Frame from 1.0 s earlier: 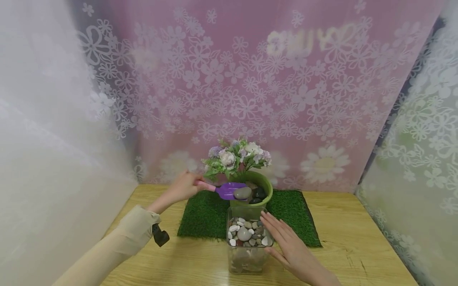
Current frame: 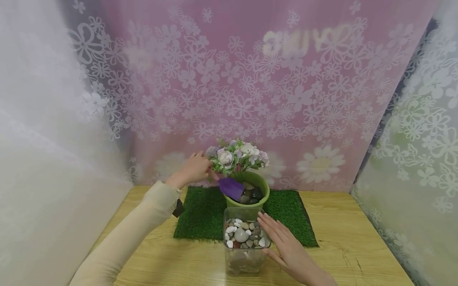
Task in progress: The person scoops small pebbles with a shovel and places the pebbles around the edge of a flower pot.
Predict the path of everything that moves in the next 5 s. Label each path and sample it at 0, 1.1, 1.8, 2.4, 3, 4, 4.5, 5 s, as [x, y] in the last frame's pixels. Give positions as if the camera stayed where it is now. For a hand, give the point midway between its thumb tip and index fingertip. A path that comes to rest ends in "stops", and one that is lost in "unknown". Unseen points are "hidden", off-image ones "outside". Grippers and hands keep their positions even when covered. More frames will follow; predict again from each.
purple shovel with pink handle: [228, 186] [233, 190] [229, 186] [216, 185] [221, 200] [241, 226] stops
left hand: [215, 173] [220, 180] [217, 177] [196, 185] [202, 191] [233, 208] [231, 210] [230, 216]

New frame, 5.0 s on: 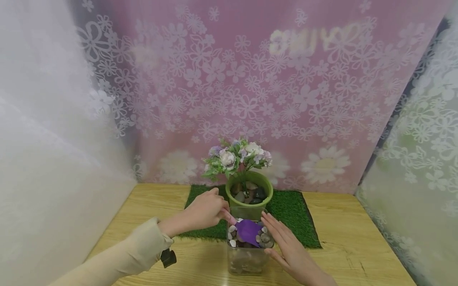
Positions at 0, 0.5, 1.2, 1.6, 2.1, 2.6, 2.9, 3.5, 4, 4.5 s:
purple shovel with pink handle: [245, 230] [245, 232] [244, 230] [245, 231] [236, 224] [224, 208] [222, 194] [229, 188] [235, 187] [232, 180]
scoopful of small beige and gray pebbles: [263, 238] [262, 238] [262, 237] [264, 237] [255, 230] [243, 211] [239, 196] [244, 191] [249, 195] [249, 195]
left hand: [233, 215] [230, 218] [228, 215] [227, 219] [216, 215] [205, 203] [204, 192] [214, 183] [222, 178] [212, 176]

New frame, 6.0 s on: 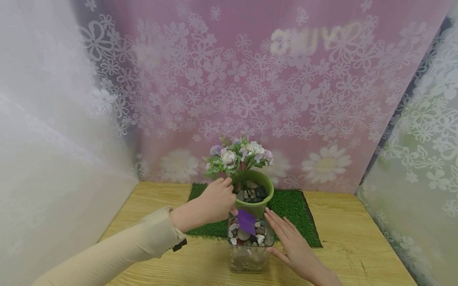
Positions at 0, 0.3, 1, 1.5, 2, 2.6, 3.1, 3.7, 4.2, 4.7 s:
purple shovel with pink handle: [245, 220] [247, 222] [247, 229] [247, 230] [245, 228] [232, 215] [223, 196] [232, 187] [230, 183] [226, 183]
scoopful of brown and white pebbles: hidden hidden [261, 238] [264, 235] [264, 233] [250, 219] [241, 196] [244, 193] [250, 196] [250, 196]
left hand: [231, 207] [239, 204] [234, 209] [230, 216] [228, 216] [213, 208] [206, 192] [216, 180] [218, 174] [207, 176]

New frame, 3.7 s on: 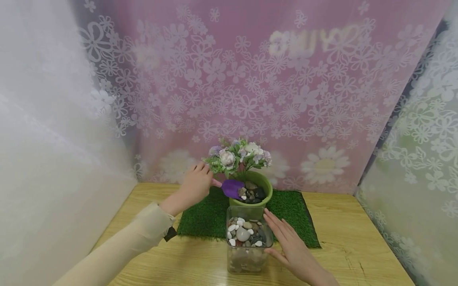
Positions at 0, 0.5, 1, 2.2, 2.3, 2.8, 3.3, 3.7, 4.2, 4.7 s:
purple shovel with pink handle: [230, 188] [229, 184] [225, 183] [240, 229] [241, 230] [241, 231] [244, 233] [244, 233] [244, 233] [239, 228]
left hand: [215, 180] [217, 175] [206, 176] [240, 205] [242, 206] [234, 208] [231, 213] [228, 216] [229, 222] [223, 218]

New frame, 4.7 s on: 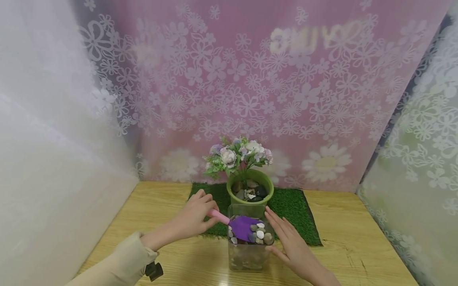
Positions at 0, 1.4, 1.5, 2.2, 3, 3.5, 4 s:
purple shovel with pink handle: [240, 226] [223, 193] [222, 188] [227, 182] [223, 179] [221, 187] [232, 198]
scoopful of mixed white, tan and dark pebbles: [257, 233] [239, 192] [239, 188] [247, 194] [247, 194] [247, 194] hidden
left hand: [224, 217] [207, 190] [208, 186] [214, 176] [210, 173] [204, 180] [213, 186]

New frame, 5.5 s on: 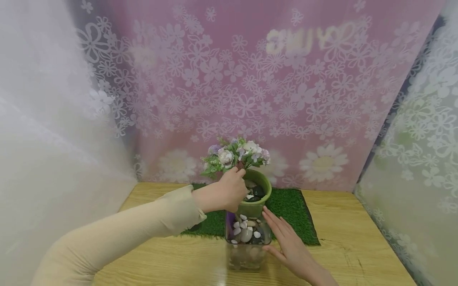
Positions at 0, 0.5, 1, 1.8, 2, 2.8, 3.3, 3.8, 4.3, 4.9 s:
purple shovel with pink handle: [230, 221] [234, 218] [233, 218] [237, 216] [239, 217] [241, 222] [242, 223] [244, 228] [240, 226] [226, 208]
scoopful of small white pebbles: hidden hidden hidden hidden hidden [257, 231] [259, 234] [261, 239] [258, 235] [243, 211]
left hand: [242, 202] [226, 198] [221, 205] [222, 202] [224, 204] [227, 209] [227, 207] [227, 214] [224, 216] [208, 203]

